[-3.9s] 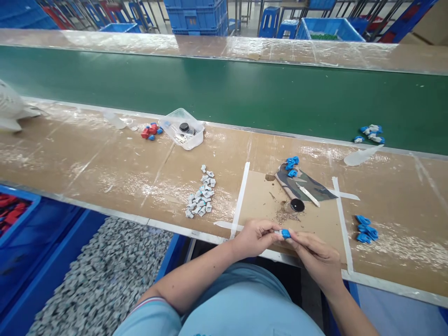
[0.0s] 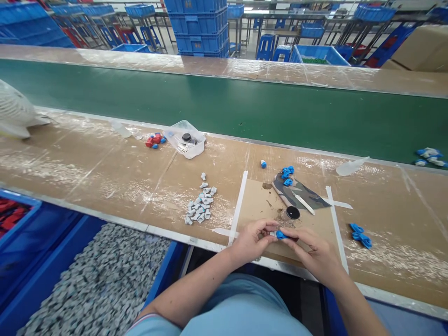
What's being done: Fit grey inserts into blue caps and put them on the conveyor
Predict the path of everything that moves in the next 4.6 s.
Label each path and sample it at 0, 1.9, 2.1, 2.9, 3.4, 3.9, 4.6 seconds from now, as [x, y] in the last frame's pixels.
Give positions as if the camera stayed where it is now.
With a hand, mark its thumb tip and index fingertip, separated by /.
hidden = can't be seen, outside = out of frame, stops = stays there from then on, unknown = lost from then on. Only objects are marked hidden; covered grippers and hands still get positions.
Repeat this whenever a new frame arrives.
blue plastic cap: [280, 234] [264, 177] stops
blue plastic cap: hidden hidden [350, 229] [303, 216] [301, 215] [285, 229] [281, 231]
small grey insert: [274, 234] [259, 178] stops
small grey insert: hidden hidden [217, 186] [275, 225] [275, 228] [277, 230] [276, 232]
left hand: [277, 239]/[280, 226] [213, 193]/[215, 191] [214, 189]/[218, 188] [280, 228]/[277, 223] [278, 231]/[280, 225] [280, 234]/[280, 225] [282, 235]/[279, 227]

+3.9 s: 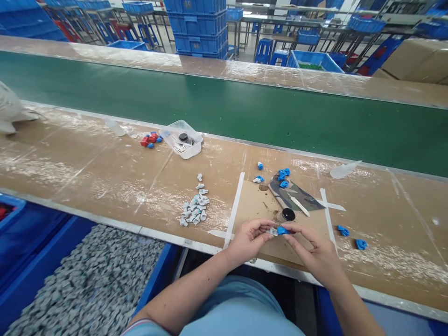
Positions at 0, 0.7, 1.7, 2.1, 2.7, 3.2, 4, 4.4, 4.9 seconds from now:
blue plastic cap: [281, 231] [277, 233] [255, 175] stops
blue plastic cap: [343, 231] [343, 231] [337, 229] [335, 229] [297, 217] [297, 219] [273, 233] [272, 224] [258, 183]
blue plastic cap: [361, 245] [361, 245] [361, 245] [361, 245] [361, 245] [361, 245] [361, 245] [361, 245] [353, 239]
small grey insert: [274, 231] [273, 233] [250, 176] stops
small grey insert: hidden hidden hidden [208, 184] [253, 214] [268, 226] [268, 234] [266, 225] [254, 181]
left hand: [276, 236]/[277, 226] [278, 237]/[275, 229] [206, 191]/[208, 188] [206, 187]/[211, 186] [258, 217]/[258, 211] [268, 229]/[273, 223] [271, 237]/[273, 223] [270, 225]/[269, 215] [254, 188]/[260, 179]
right hand: [288, 234]/[283, 228] [280, 238]/[273, 232] unknown

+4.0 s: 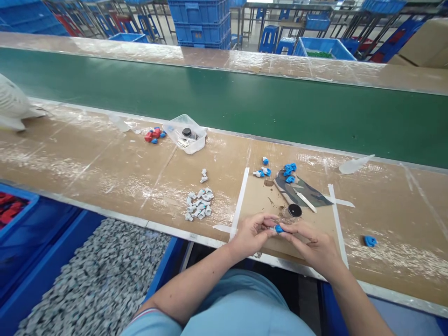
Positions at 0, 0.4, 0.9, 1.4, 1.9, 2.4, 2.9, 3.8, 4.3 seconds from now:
blue plastic cap: [279, 229] [278, 220] [263, 178] stops
blue plastic cap: [370, 241] [370, 241] [361, 235] [352, 230] [345, 226] [304, 214] [304, 214] [280, 234] [281, 238]
small grey insert: [273, 230] [272, 220] [258, 176] stops
small grey insert: [204, 179] [204, 179] [204, 179] [203, 176] [217, 181] [269, 224] [273, 224] [274, 233] [275, 239]
left hand: [276, 233]/[278, 219] [275, 221]/[274, 211] [259, 183]/[265, 174] [203, 180]/[207, 175] [215, 184]/[222, 177] [273, 228]/[276, 223] [276, 225]/[274, 222] [279, 239]/[279, 221] [282, 245]/[280, 226]
right hand: [284, 233]/[278, 228] [297, 233]/[292, 224] unknown

